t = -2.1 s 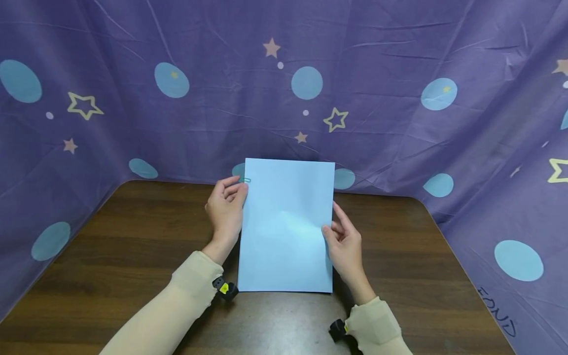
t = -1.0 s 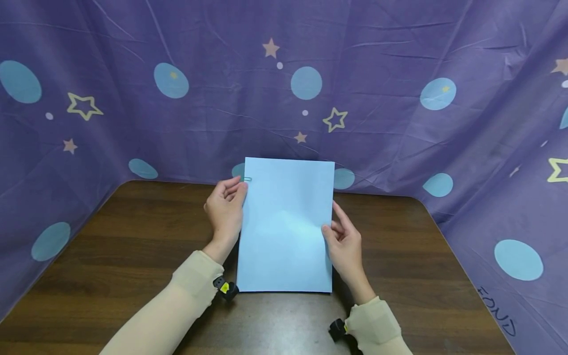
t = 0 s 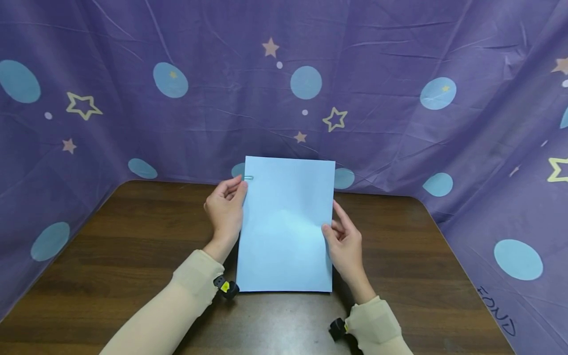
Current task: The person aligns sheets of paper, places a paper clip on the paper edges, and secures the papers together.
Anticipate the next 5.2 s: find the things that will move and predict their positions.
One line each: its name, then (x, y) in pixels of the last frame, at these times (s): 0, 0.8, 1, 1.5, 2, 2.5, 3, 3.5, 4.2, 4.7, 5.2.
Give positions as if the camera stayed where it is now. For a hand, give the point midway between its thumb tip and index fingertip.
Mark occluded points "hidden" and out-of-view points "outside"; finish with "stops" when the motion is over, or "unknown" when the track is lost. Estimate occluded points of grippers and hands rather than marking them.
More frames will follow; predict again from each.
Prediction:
left hand: (238, 178) (238, 178) (238, 178) (239, 178) (240, 178) (240, 179) (241, 182) (238, 189) (241, 202) (242, 206) (241, 207)

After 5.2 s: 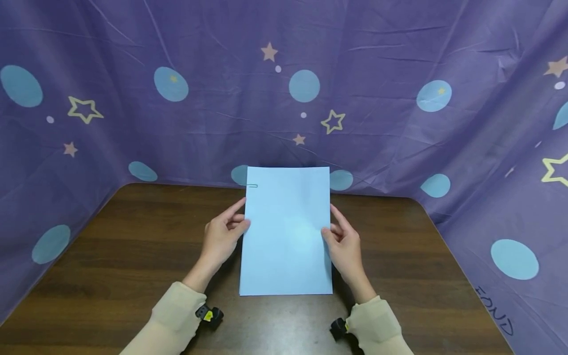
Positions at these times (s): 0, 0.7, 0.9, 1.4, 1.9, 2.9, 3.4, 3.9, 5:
stack of light blue paper: (288, 229) (284, 233) (285, 233) (284, 237) (284, 241) (285, 246) (283, 249) stops
green paper clip: (252, 185) (251, 188) (251, 190) (252, 195) (254, 198) (256, 204) (255, 209) (255, 211) (253, 213)
left hand: (241, 208) (240, 210) (239, 212) (240, 216) (241, 218) (243, 222) (242, 226) stops
right hand: (320, 217) (317, 219) (316, 220) (315, 223) (314, 226) (314, 229) (311, 231) (311, 232) (312, 235)

